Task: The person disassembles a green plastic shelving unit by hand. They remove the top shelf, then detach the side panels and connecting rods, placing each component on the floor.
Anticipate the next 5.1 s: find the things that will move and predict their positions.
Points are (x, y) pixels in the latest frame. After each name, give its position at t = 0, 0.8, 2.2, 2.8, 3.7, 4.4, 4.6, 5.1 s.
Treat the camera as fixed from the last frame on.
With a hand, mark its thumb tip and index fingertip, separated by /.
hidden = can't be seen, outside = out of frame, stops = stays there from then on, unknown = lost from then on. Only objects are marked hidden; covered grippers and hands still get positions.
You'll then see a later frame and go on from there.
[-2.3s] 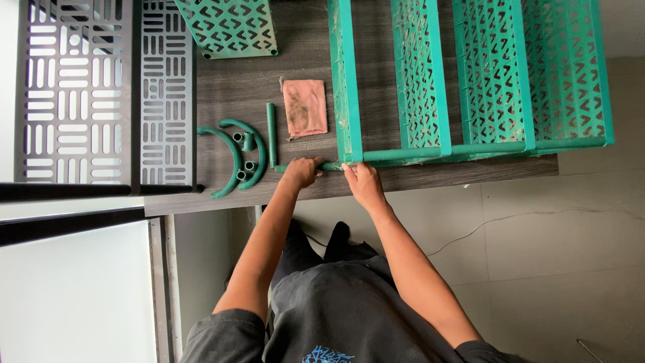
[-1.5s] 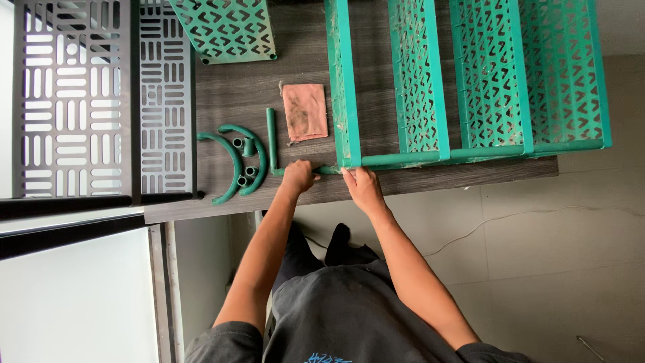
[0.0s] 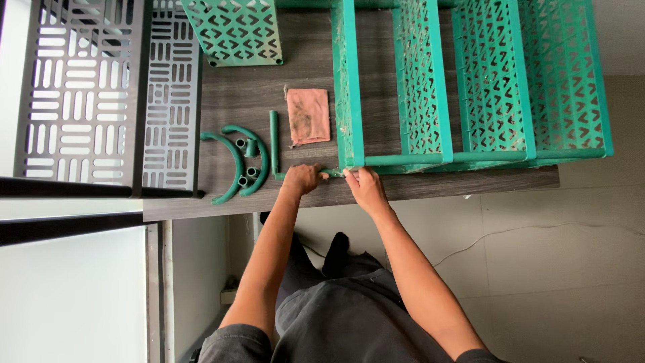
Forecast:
green plastic connecting rod: (308, 174) (312, 170) (300, 164) (287, 173) (280, 152) (277, 150) (286, 151) (276, 152)
green plastic connecting rod: (274, 142) (274, 142) (274, 142) (274, 142) (269, 143) (265, 152) (274, 153) (267, 151)
left hand: (327, 175)/(319, 169) (325, 174)/(321, 167) (311, 165)/(306, 158) (290, 168)/(278, 157) (276, 153)/(262, 139) (265, 153)/(260, 137) (271, 159)/(264, 148) (285, 154)/(281, 145)
right hand: (346, 173)/(352, 170) (350, 171)/(355, 168) (360, 169)/(365, 164) (302, 189)/(303, 180) (283, 182)/(284, 156) (291, 181)/(293, 164) (291, 182)/(296, 161) (311, 168)/(308, 155)

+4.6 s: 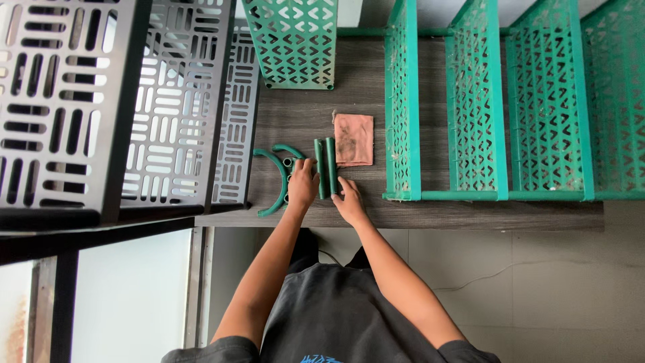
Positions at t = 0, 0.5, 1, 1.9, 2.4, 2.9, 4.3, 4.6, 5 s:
green plastic connecting rod: (332, 167) (322, 157) stops
green plastic connecting rod: hidden outside outside outside outside outside (360, 13) stops
green plastic shelving unit: (506, 106) (506, 106) (506, 106) (506, 106) (506, 106) (506, 106) (490, 108) stops
left hand: (318, 175)/(313, 163) (335, 171)/(333, 163) (392, 135)/(383, 117) (443, 103)/(427, 74) (424, 80)/(416, 70) (385, 23)/outside (378, 28)/(375, 28) (384, 36)/(374, 30) (384, 31)/(376, 27)
right hand: (333, 198)/(339, 178) (362, 188)/(360, 175) (455, 146)/(456, 135) (521, 111)/(527, 86) (491, 74)/(493, 62) (413, 26)/(410, 10) (396, 32)/(405, 3) (398, 33)/(405, 5) (396, 36)/(403, 9)

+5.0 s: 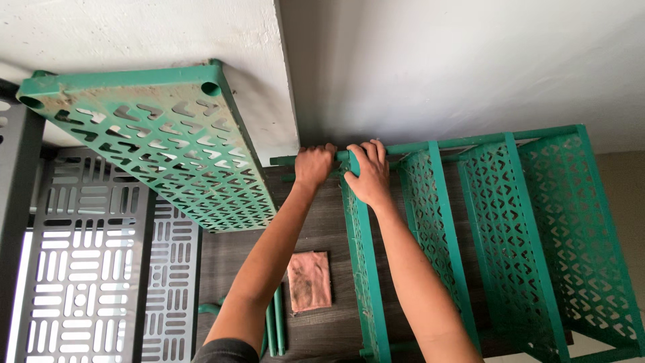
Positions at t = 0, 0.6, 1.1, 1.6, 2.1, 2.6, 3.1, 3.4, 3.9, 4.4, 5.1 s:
green plastic connecting rod: (305, 159) (305, 162) (294, 166) (318, 169) (338, 233) (359, 312) (328, 361) (333, 310) (323, 309) (320, 353) (320, 353)
green plastic shelving unit: (472, 247) (468, 252) (471, 255) (474, 266) (516, 295) stops
left hand: (336, 158)/(326, 155) (336, 164)/(326, 163) (321, 166)/(316, 162) (327, 175)/(314, 167) (340, 215)/(330, 200) (350, 285)/(337, 261) (304, 349)/(296, 328) (294, 343)/(286, 331) (289, 344)/(286, 331) (331, 306)/(331, 293) (345, 266)/(343, 257)
right hand: (349, 175)/(350, 149) (348, 178)/(350, 152) (352, 177)/(352, 152) (351, 187)/(354, 159) (361, 237)/(362, 221) (377, 325)/(376, 308) outside/(342, 353) (334, 320)/(340, 311) (328, 320)/(331, 301) (384, 313)/(384, 300) (399, 226)/(413, 194)

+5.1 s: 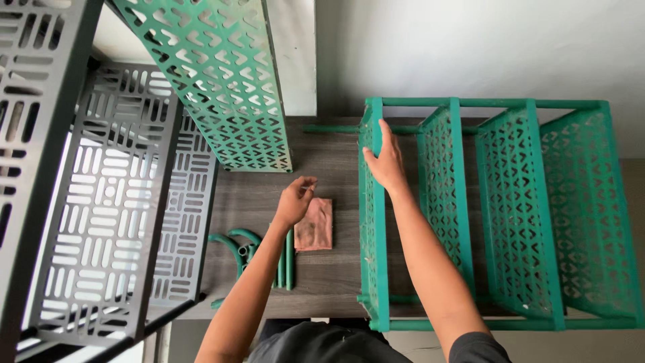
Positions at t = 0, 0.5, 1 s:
left hand: (313, 185)/(314, 178) (323, 136)/(323, 122) (325, 146)/(321, 137)
right hand: (367, 147)/(384, 117) (351, 140)/(366, 111) (354, 143)/(356, 109)

